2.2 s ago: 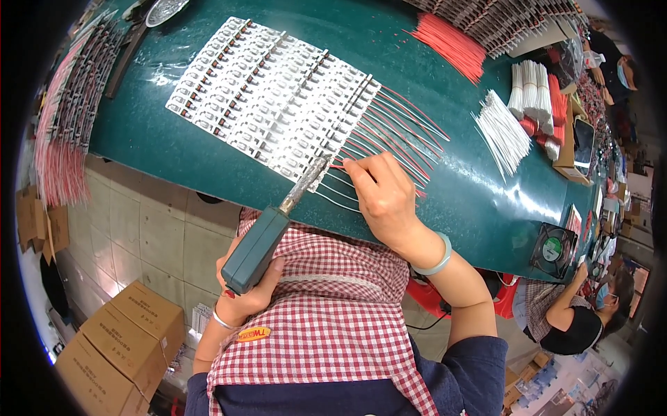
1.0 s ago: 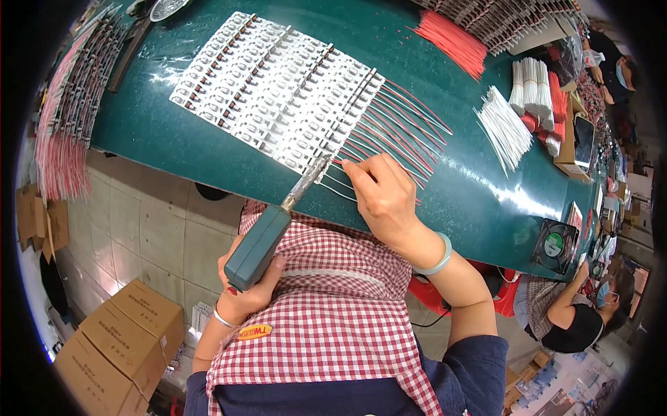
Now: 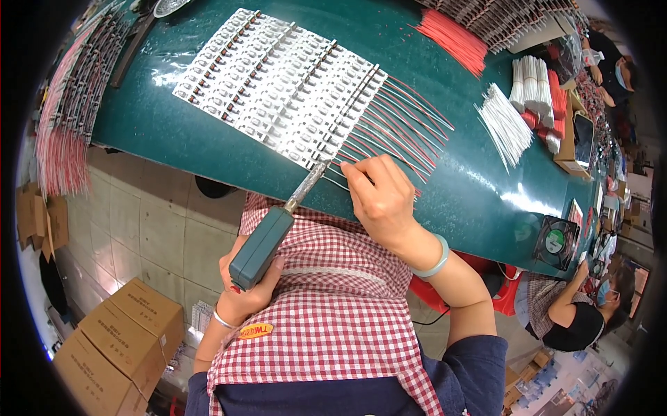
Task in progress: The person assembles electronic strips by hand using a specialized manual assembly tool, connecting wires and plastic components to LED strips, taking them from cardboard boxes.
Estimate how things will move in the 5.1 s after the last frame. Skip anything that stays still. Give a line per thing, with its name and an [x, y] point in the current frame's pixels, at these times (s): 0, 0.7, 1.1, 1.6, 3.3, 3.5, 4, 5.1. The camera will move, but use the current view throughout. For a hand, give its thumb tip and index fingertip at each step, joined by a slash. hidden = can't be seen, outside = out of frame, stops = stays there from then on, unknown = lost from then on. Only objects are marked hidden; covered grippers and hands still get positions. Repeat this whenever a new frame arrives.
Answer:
dark green soldering gun: [268, 238] [248, 227] [252, 219] [248, 214] [258, 243] [261, 243] [247, 248] [224, 191]
thin red wire: [338, 173] [371, 190] stops
thin red wire: hidden hidden hidden [420, 33] [336, 178] [333, 179] [332, 177] [365, 203]
left hand: [278, 263]/[274, 250] [269, 255]/[266, 251] [275, 247]/[271, 244] [271, 242]/[266, 232] [271, 263]/[265, 249] [274, 261]/[267, 250] [266, 262]/[258, 249] [243, 210]/[229, 185]
right hand: [354, 177]/[348, 166] [428, 81]/[429, 75] [434, 45]/[439, 42] [436, 45]/[437, 41] [346, 186]/[342, 177] [345, 186]/[342, 179] [345, 184]/[341, 178] [436, 49]/[439, 42]

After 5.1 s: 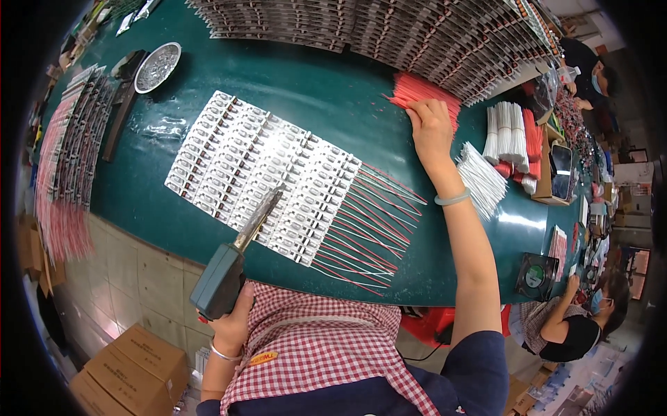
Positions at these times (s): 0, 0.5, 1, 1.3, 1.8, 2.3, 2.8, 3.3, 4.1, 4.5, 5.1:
dark green soldering gun: [224, 271] [229, 266] [222, 265] [220, 263] [218, 257] [214, 242] [247, 216] [264, 206] [258, 215] [259, 218] [265, 214]
small bunch of red wires: [423, 100] [424, 101] [424, 104] [427, 97] [416, 99] [422, 126] [364, 158] [363, 158] [361, 158] [359, 164] [358, 166]
left hand: [243, 287]/[227, 266] [249, 279]/[235, 258] [246, 279]/[233, 255] [243, 279]/[230, 254] [246, 272]/[233, 248] [240, 261]/[222, 235] [264, 240]/[251, 222] [277, 228]/[269, 212] [276, 235]/[265, 220] stops
right hand: [409, 111]/[411, 104] [414, 106]/[414, 102] [389, 128]/[387, 128] [396, 127]/[393, 128] [398, 134]/[395, 134] [390, 144]/[386, 139] [346, 165]/[335, 145] [343, 167]/[334, 146] [342, 165]/[332, 145] [337, 173]/[331, 150] [336, 173]/[330, 151]

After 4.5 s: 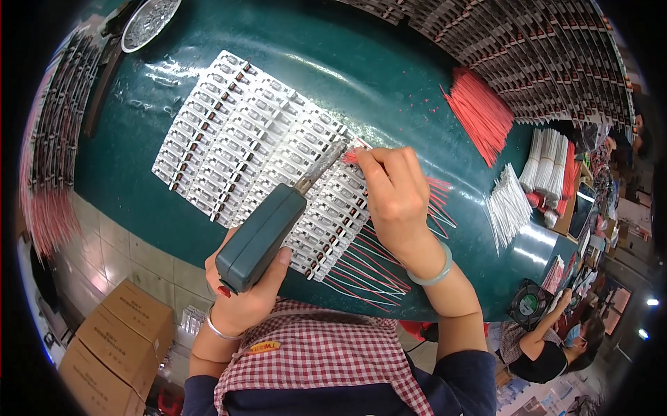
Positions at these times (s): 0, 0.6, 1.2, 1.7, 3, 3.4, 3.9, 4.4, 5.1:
dark green soldering gun: [269, 227] [276, 223] [259, 236] [269, 233] [260, 246] [257, 246] [246, 252] [257, 252] [240, 259]
small bunch of red wires: [397, 173] [395, 175] [391, 182] [390, 184] [384, 193] [383, 193] [379, 200] [378, 202] [376, 206]
left hand: [284, 254]/[276, 231] [286, 249]/[279, 232] [277, 259]/[267, 238] [281, 258]/[273, 240] [273, 267]/[265, 251] [272, 269]/[264, 252] [264, 274]/[255, 257] [269, 274]/[261, 259] [260, 278]/[250, 262]
right hand: [368, 176]/[366, 150] [367, 177]/[364, 151] [364, 185]/[361, 160] [363, 185]/[358, 160] [359, 195]/[353, 169] [358, 195]/[351, 170] [355, 200]/[350, 176] [356, 197]/[344, 177] [351, 197]/[343, 180]

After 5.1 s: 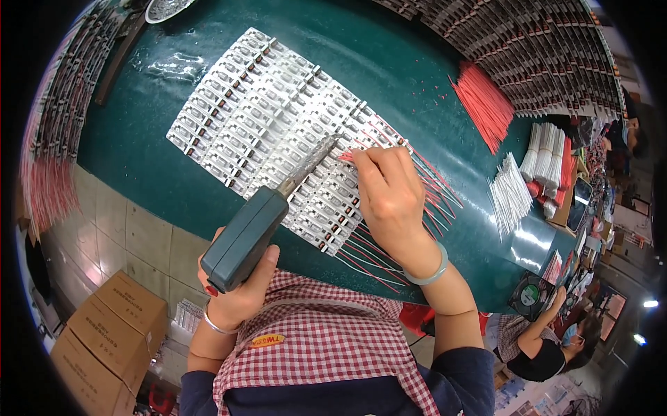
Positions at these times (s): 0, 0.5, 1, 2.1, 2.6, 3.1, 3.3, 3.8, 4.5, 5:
dark green soldering gun: [252, 229] [263, 231] [268, 230] [261, 238] [262, 240] [264, 238] [263, 235] [249, 245] [254, 245] [256, 244]
small bunch of red wires: [391, 180] [387, 186] [387, 188] [379, 196] [381, 196] [380, 196] [379, 197] [377, 198] [373, 208] [374, 207]
left hand: [272, 251]/[262, 233] [275, 253]/[267, 234] [276, 254]/[269, 240] [272, 259]/[265, 247] [272, 260]/[263, 249] [272, 259]/[265, 246] [272, 258]/[265, 246] [265, 266]/[256, 247] [264, 266]/[257, 253] [266, 265]/[259, 254]
right hand: [366, 173]/[360, 153] [364, 178]/[357, 162] [366, 180]/[355, 163] [357, 185]/[348, 169] [357, 186]/[349, 168] [355, 187]/[349, 166] [354, 189]/[349, 165] [355, 183]/[347, 168] [351, 196]/[343, 178] [348, 197]/[343, 175]

